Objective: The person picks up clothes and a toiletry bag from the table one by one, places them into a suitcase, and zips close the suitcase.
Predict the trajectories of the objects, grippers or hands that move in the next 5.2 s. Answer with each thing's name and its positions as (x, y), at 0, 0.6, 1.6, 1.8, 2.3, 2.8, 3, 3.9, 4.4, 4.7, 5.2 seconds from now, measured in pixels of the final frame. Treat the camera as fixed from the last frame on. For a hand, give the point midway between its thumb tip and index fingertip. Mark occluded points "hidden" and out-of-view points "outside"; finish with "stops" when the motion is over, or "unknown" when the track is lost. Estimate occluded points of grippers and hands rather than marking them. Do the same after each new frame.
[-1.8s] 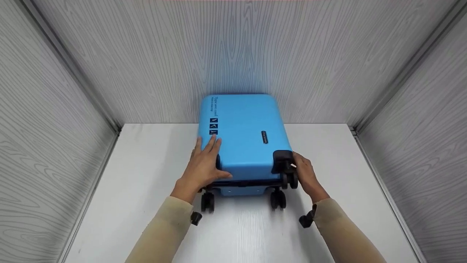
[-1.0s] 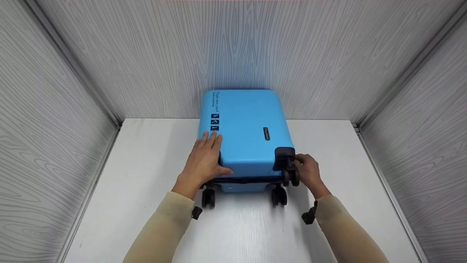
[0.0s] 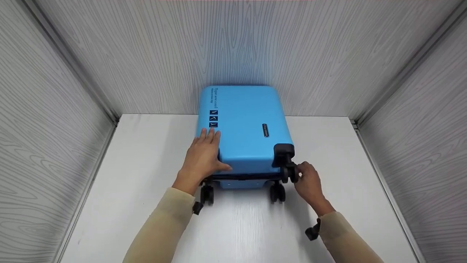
right hand: (293, 172) (290, 173) (286, 172) (285, 173) (283, 173) (283, 173) (281, 172) (280, 177) (278, 177) (275, 178) (273, 179)

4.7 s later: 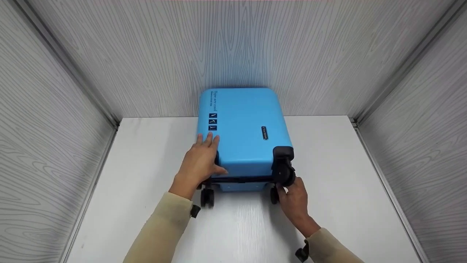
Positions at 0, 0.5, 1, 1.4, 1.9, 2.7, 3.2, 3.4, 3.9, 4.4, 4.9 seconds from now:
right hand: (275, 179) (274, 180) (273, 181) (271, 181) (272, 181) (270, 180) (267, 181) (267, 182) (265, 183) (260, 184) (257, 184)

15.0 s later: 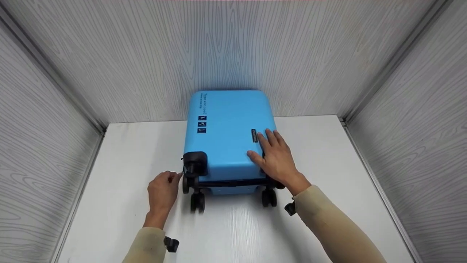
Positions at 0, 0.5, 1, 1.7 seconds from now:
left hand: (176, 172) (176, 163) (177, 161) unknown

